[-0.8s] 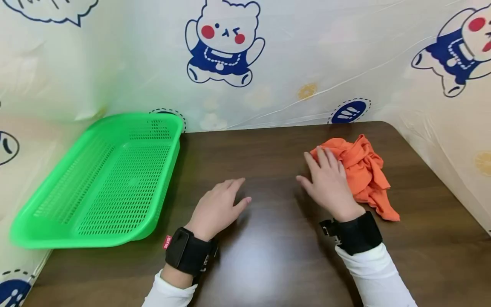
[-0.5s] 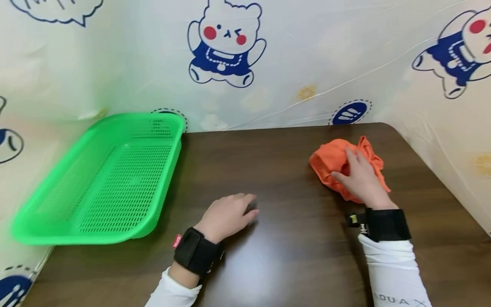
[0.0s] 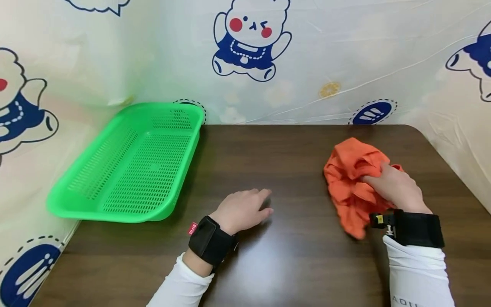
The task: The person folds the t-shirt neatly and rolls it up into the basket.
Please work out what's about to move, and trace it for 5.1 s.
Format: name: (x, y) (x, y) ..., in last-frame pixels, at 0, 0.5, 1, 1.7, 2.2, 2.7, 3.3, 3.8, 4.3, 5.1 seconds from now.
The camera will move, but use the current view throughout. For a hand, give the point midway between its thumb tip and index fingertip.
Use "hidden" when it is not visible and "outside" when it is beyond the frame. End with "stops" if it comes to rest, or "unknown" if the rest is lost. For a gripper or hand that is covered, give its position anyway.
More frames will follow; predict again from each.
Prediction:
orange t-shirt: (341, 179) (309, 200) (300, 214) (301, 207) (300, 216) (287, 204) (304, 198) (305, 193) (281, 206) (273, 191)
left hand: (265, 202) (273, 182) (273, 185) (259, 174) (255, 172) (232, 157) (244, 170) (266, 181) (256, 166) (231, 152)

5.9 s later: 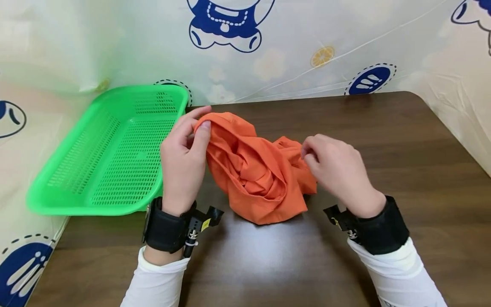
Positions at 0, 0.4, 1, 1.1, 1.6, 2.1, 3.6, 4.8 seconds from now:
orange t-shirt: (257, 171) (255, 175) (258, 167) (263, 167) (283, 163) (276, 165) (284, 189) (293, 184)
left hand: (204, 129) (206, 130) (187, 126) (187, 125) (214, 134) (200, 132) (247, 157) (264, 169)
right hand: (302, 154) (277, 196) (317, 148) (327, 140) (346, 122) (330, 134) (320, 147) (305, 137)

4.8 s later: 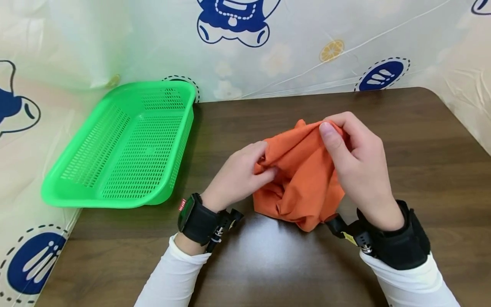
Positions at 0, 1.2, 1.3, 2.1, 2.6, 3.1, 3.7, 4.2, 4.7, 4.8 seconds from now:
orange t-shirt: (301, 177) (308, 160) (308, 158) (295, 203) (304, 181) (302, 190) (304, 181) (325, 165) (330, 164) (330, 164)
left hand: (270, 163) (247, 145) (241, 136) (279, 164) (281, 155) (280, 157) (283, 179) (270, 179) (240, 164) (232, 159)
right hand: (314, 128) (361, 109) (363, 107) (269, 157) (308, 134) (283, 160) (304, 140) (379, 97) (432, 79) (437, 78)

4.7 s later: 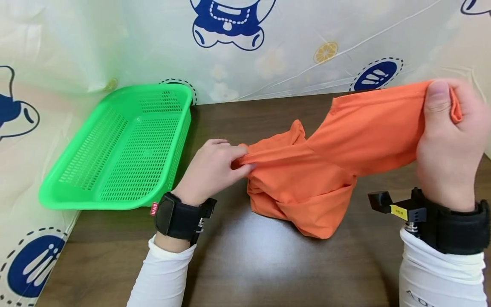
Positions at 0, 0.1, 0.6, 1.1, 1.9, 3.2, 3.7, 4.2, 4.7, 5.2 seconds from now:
orange t-shirt: (322, 166) (322, 166) (320, 168) (329, 175) (292, 201) (307, 181) (307, 188) (294, 195) (296, 190) (295, 196)
left hand: (236, 167) (228, 162) (217, 173) (226, 155) (254, 164) (218, 148) (236, 150) (255, 159) (248, 169) (254, 174)
right hand: (416, 85) (421, 84) (437, 85) (432, 90) (271, 175) (366, 131) (336, 142) (282, 163) (287, 151) (278, 163)

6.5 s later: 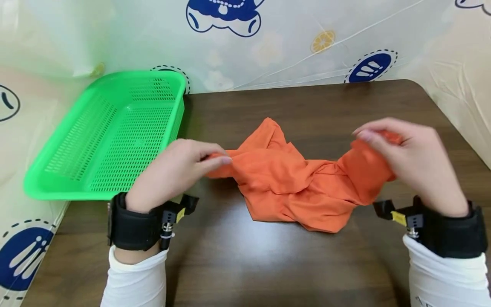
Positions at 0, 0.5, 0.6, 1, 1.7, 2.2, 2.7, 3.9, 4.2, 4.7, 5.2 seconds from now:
orange t-shirt: (295, 179) (278, 170) (275, 168) (263, 162) (280, 173) (280, 168) (282, 164) (281, 153) (275, 152) (278, 148) (278, 144)

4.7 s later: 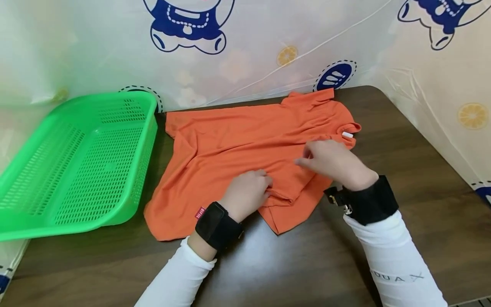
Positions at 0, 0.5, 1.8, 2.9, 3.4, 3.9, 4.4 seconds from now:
orange t-shirt: (249, 158) (249, 154) (249, 155) (252, 156) (257, 164) (259, 167) (259, 171)
left hand: (263, 191) (251, 178) (275, 204) (263, 214) (284, 244) (289, 286) (306, 276)
right hand: (292, 166) (264, 208) (314, 207) (314, 205) (335, 245) (319, 235) (305, 190)

